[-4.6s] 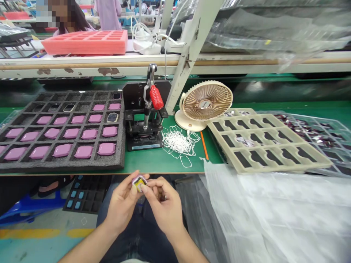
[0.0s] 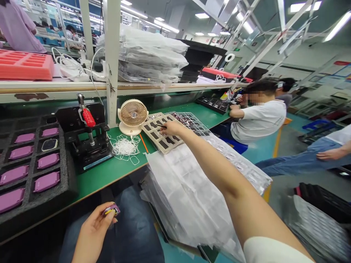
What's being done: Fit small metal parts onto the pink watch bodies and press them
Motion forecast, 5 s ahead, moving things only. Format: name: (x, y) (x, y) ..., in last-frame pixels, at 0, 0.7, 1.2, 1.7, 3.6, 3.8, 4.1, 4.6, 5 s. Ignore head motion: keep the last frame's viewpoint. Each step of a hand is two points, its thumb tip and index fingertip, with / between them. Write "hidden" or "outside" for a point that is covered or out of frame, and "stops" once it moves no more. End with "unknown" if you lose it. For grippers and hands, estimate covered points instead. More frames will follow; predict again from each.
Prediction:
pink watch body: (112, 210) (125, 188) (123, 197) (124, 190) hidden (133, 209) (145, 202) (121, 212) (117, 208)
black tweezers: (161, 126) (162, 140) (140, 198) (142, 180) (224, 148) (222, 145) (175, 170) (140, 189) (139, 206)
pink watch back cover: hidden hidden hidden hidden hidden hidden (169, 172) (128, 203) (124, 203)
small metal part: hidden (149, 148) (127, 192) hidden hidden hidden hidden hidden hidden
left hand: (115, 210)/(113, 202) (129, 188)/(125, 183) (127, 197)/(128, 192) (121, 197)/(126, 191) unknown
right hand: (160, 132)/(163, 131) (150, 146)/(151, 145) (135, 188)/(128, 193) (128, 187)/(128, 188) (219, 153)/(224, 155) (221, 151)/(225, 152) (171, 170)/(172, 172) (131, 200)/(132, 201) (129, 213)/(123, 205)

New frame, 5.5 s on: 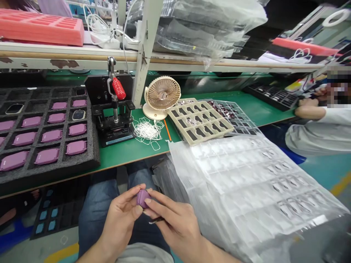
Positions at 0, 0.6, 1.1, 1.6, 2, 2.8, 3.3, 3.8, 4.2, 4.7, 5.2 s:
pink watch body: (143, 199) (134, 190) (137, 191) (127, 154) (127, 143) (119, 135) hidden hidden hidden hidden hidden
pink watch body: hidden hidden hidden hidden hidden (127, 129) (105, 122) (35, 108) stops
black tweezers: (156, 220) (145, 208) (148, 187) (155, 128) (144, 130) (129, 132) (110, 130) (17, 102) outside (123, 109) (157, 136)
red-handled press lever: (118, 88) (118, 88) (118, 88) (118, 88) (123, 78) (104, 41) (104, 41) (104, 41) (104, 41) (110, 79) (117, 88)
pink watch back cover: (144, 198) (134, 189) (137, 190) (127, 154) (127, 143) (119, 135) hidden hidden hidden hidden hidden
left hand: (141, 206)/(137, 187) (130, 189)/(128, 180) (134, 195)/(133, 180) (125, 156)/(129, 152) (125, 143)/(129, 141) (116, 138)/(119, 130) (123, 134)/(121, 124) (125, 135)/(121, 123) (122, 134)/(118, 123) (112, 189)/(123, 172) (3, 110)/outside
right hand: (153, 212)/(144, 201) (142, 199)/(139, 187) (139, 188)/(144, 199) (137, 128)/(137, 123) (127, 79)/(115, 60) (129, 130)/(123, 122) (99, 126)/(94, 113) (21, 107)/(30, 104) outside/(103, 25) (114, 92)/(103, 78) (150, 127)/(139, 131)

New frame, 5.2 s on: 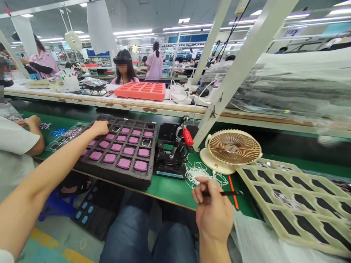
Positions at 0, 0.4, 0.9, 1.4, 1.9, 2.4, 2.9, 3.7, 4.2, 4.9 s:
pink watch body: (106, 125) (105, 125) (131, 188) (166, 220) (164, 207) (174, 207) (170, 206) (172, 223) (190, 208) (187, 205)
black tweezers: (220, 194) (202, 216) (212, 261) outside (204, 254) (216, 258) (228, 195) (296, 193) (312, 202) (203, 241)
left hand: (112, 127)/(109, 124) (111, 124)/(109, 122) (128, 178)/(132, 174) (166, 208)/(174, 206) (168, 207)/(168, 195) (173, 199)/(178, 196) (175, 204)/(176, 199) (169, 218)/(171, 210) (186, 199)/(184, 199) (186, 208)/(179, 197)
right hand: (213, 180)/(199, 178) (214, 208)/(190, 203) (191, 245)/(190, 232) (177, 234)/(175, 224) (176, 224)/(172, 212) (186, 223)/(184, 211) (215, 177)/(212, 179) (286, 195)/(294, 197) (276, 196)/(269, 196) (199, 225)/(193, 215)

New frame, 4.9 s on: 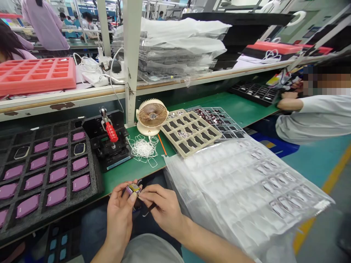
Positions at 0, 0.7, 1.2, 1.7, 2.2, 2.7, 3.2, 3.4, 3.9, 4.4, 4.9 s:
pink watch body: (133, 190) (158, 210) (160, 213) (163, 216) (150, 211) (137, 210) (135, 204) (133, 202) (133, 200) (132, 196) (128, 167)
black tweezers: (149, 210) (177, 227) (289, 206) (304, 208) (172, 201) (161, 198) (155, 219) (148, 225) (143, 213) (141, 186) hidden
pink watch back cover: hidden hidden hidden (288, 206) (153, 201) (142, 200) (135, 203) (133, 202) (133, 200) (132, 196) (128, 167)
left hand: (134, 192)/(127, 185) (154, 206)/(148, 192) unknown
right hand: (145, 198)/(138, 196) (168, 216)/(164, 199) (284, 212)/(287, 209) (284, 204)/(287, 204) (160, 199)/(157, 204) (144, 207)/(144, 200) (141, 211)/(138, 204) (142, 212)/(136, 203) (136, 207)/(136, 209) (133, 184)/(140, 201) (114, 136)/(101, 132)

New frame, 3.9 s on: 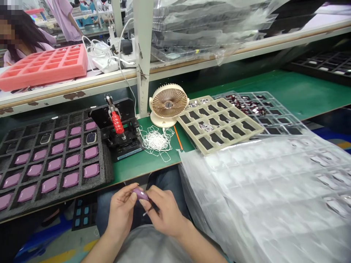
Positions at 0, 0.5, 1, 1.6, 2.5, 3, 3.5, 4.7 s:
pink watch body: hidden hidden hidden (128, 144) (150, 153) (48, 143) (27, 146) (27, 146)
pink watch body: (140, 194) (140, 190) (138, 159) (134, 163) hidden hidden hidden hidden
black tweezers: (150, 209) (149, 181) hidden hidden hidden hidden outside (166, 163)
red-handled press lever: (117, 123) (117, 123) (118, 126) (105, 72) stops
pink watch back cover: hidden hidden hidden (128, 144) (150, 153) (48, 143) (27, 146) (27, 146)
pink watch back cover: (140, 194) (140, 190) (138, 159) (134, 163) hidden hidden hidden hidden
left hand: (136, 194)/(135, 185) (131, 194)/(140, 186) (136, 161)/(140, 159) (133, 165)/(138, 160) (129, 150)/(135, 141) unknown
right hand: (143, 202)/(143, 204) (141, 178)/(148, 196) (119, 128)/(105, 123) (132, 105)/(130, 106) (153, 158)/(146, 148) (41, 148)/(44, 140) outside/(16, 150) (145, 147)/(139, 152)

